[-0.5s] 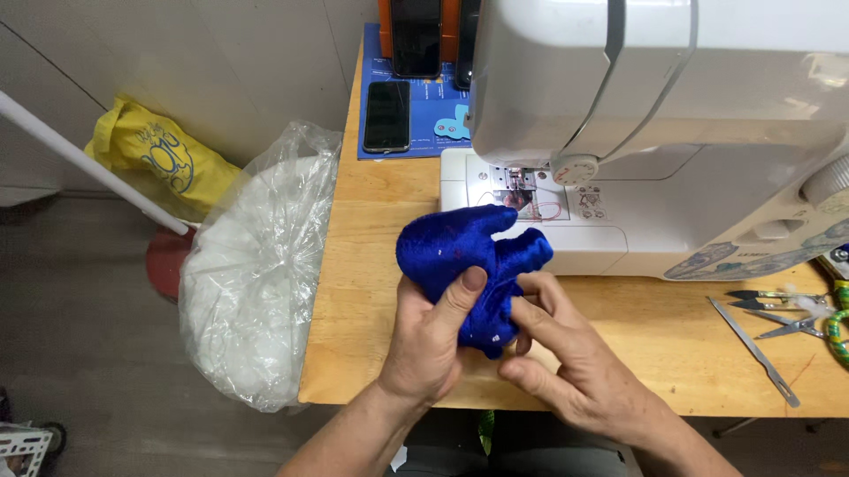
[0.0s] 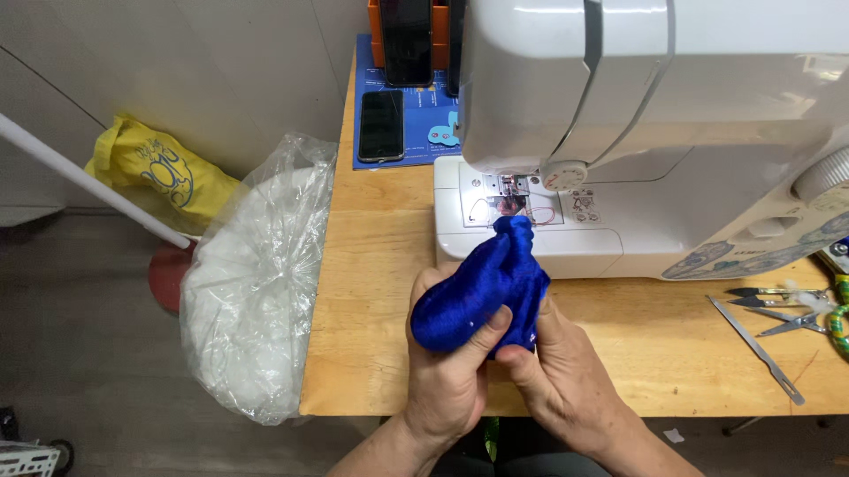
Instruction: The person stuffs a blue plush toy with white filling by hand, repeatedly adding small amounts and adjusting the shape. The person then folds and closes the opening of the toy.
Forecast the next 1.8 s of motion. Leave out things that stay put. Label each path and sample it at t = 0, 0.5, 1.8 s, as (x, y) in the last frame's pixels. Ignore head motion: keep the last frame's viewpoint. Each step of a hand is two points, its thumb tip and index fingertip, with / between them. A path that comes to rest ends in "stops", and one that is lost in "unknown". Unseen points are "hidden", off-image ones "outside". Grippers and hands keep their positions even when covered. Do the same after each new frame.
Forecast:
blue plush toy: (483, 294) (472, 289) (516, 306)
left hand: (509, 318)/(475, 286) (477, 300)/(492, 244) (512, 296)/(510, 286)
right hand: (513, 359)/(498, 283) (511, 375)/(487, 335) (544, 344)/(526, 318)

